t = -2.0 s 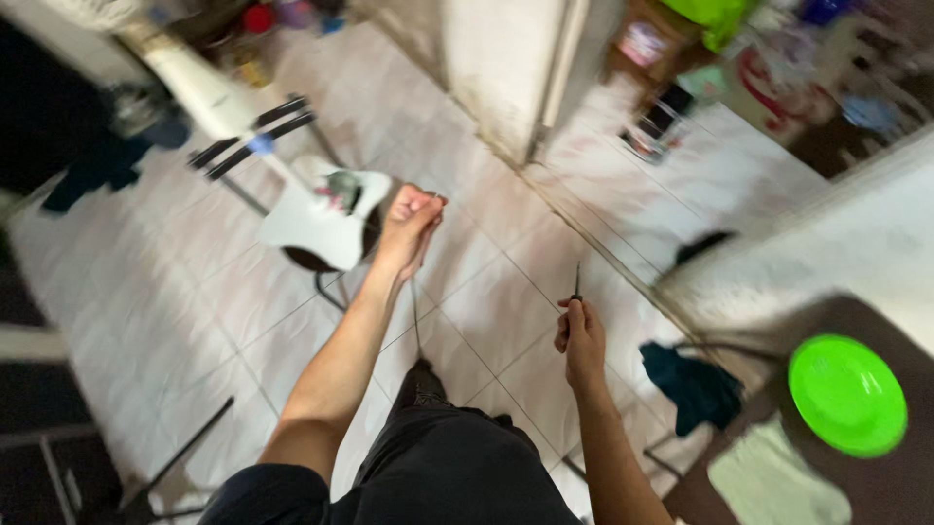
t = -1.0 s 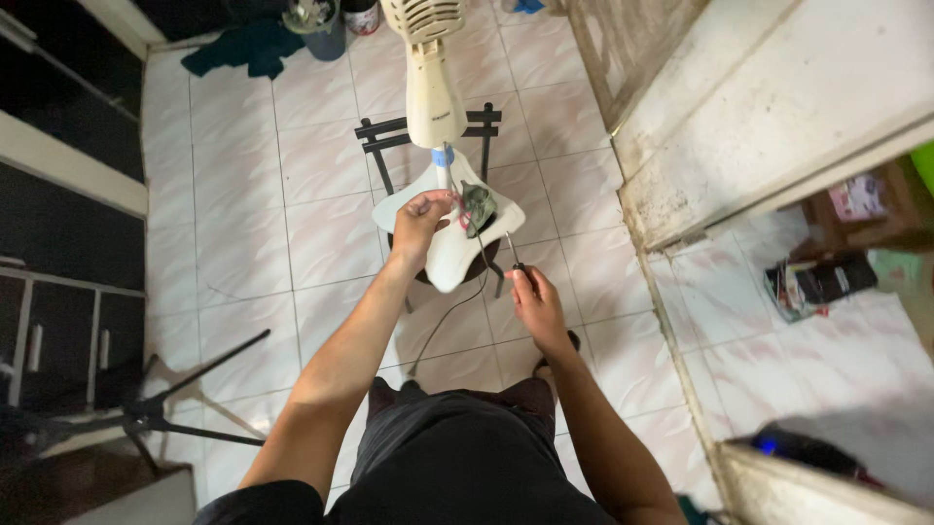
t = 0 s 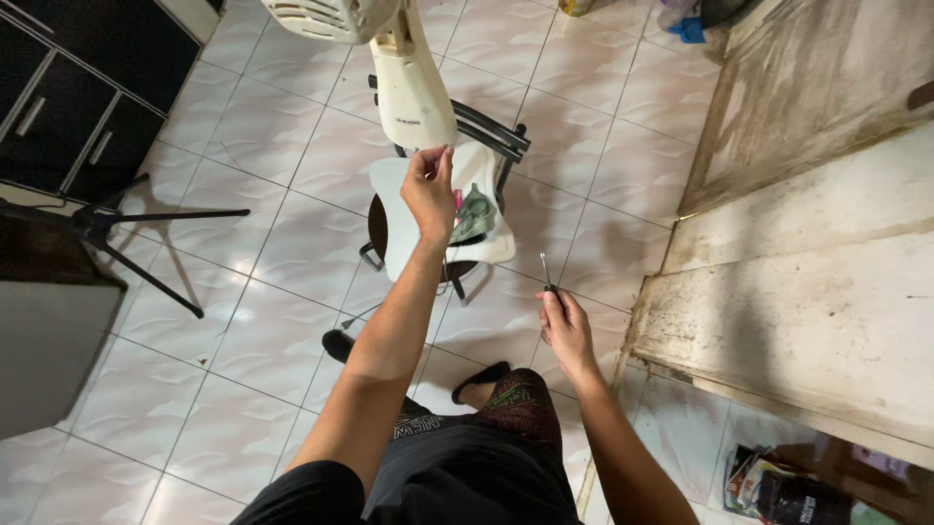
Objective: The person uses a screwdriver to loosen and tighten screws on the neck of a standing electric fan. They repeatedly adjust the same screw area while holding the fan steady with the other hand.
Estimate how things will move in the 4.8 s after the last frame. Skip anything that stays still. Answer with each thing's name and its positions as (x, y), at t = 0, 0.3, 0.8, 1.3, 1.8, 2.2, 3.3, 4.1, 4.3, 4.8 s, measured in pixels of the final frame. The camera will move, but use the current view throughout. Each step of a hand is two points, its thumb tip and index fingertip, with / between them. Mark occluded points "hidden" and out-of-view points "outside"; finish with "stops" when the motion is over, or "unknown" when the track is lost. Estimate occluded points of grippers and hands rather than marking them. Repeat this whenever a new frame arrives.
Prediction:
black-handled screwdriver: (550, 287) (537, 288) (513, 251) (454, 158) (470, 158) (462, 160) (459, 157) stops
cream standing electric fan: (416, 106) (416, 106) (428, 81) (432, 74) (439, 82) stops
left hand: (448, 149)/(445, 154) (456, 141)/(443, 150) (458, 128)/(382, 61) (443, 128)/(392, 45) (426, 123)/(416, 56) (426, 122)/(420, 56) (426, 107)/(431, 43) stops
right hand: (549, 295)/(538, 299) (536, 295)/(526, 299) (512, 259)/(506, 259) (445, 167)/(452, 163) (455, 163)/(471, 159) (454, 171)/(473, 163) (457, 152)/(466, 153) (462, 161)/(475, 159) (453, 159)/(470, 156) (447, 170)/(462, 155)

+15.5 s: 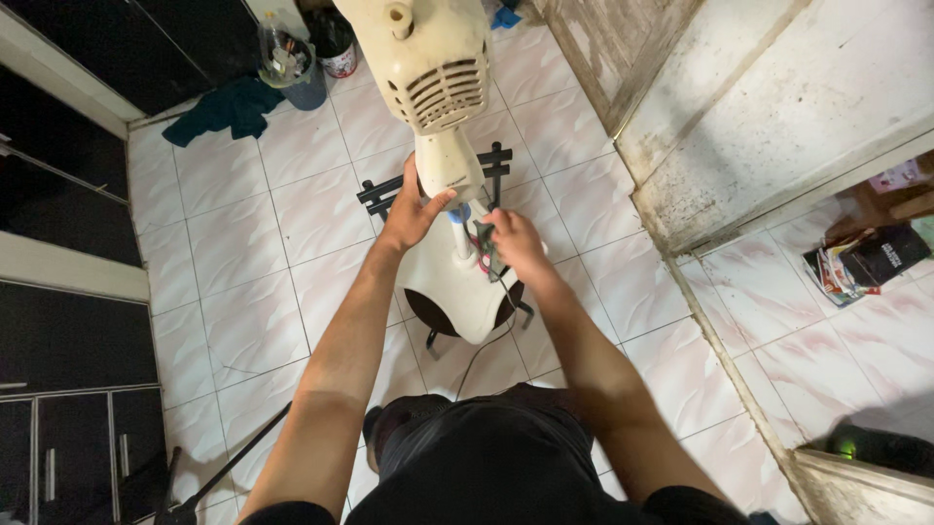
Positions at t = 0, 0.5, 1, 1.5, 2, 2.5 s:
black-handled screwdriver: (493, 213) (498, 211) (499, 216) (498, 219) (507, 221) (479, 237)
cream standing electric fan: (448, 165) (449, 162) (450, 164) (448, 167) (484, 164) (484, 164)
left hand: (453, 193)/(425, 149) (455, 192)/(424, 145) (457, 194)/(428, 147) (453, 198)/(424, 154) (492, 211)/(514, 213) (499, 232)/(479, 241)
right hand: (487, 211)/(495, 217) (488, 219)/(499, 221) (494, 207)/(499, 219) (502, 211)/(493, 231) (527, 216)/(524, 214) (497, 187)/(475, 166)

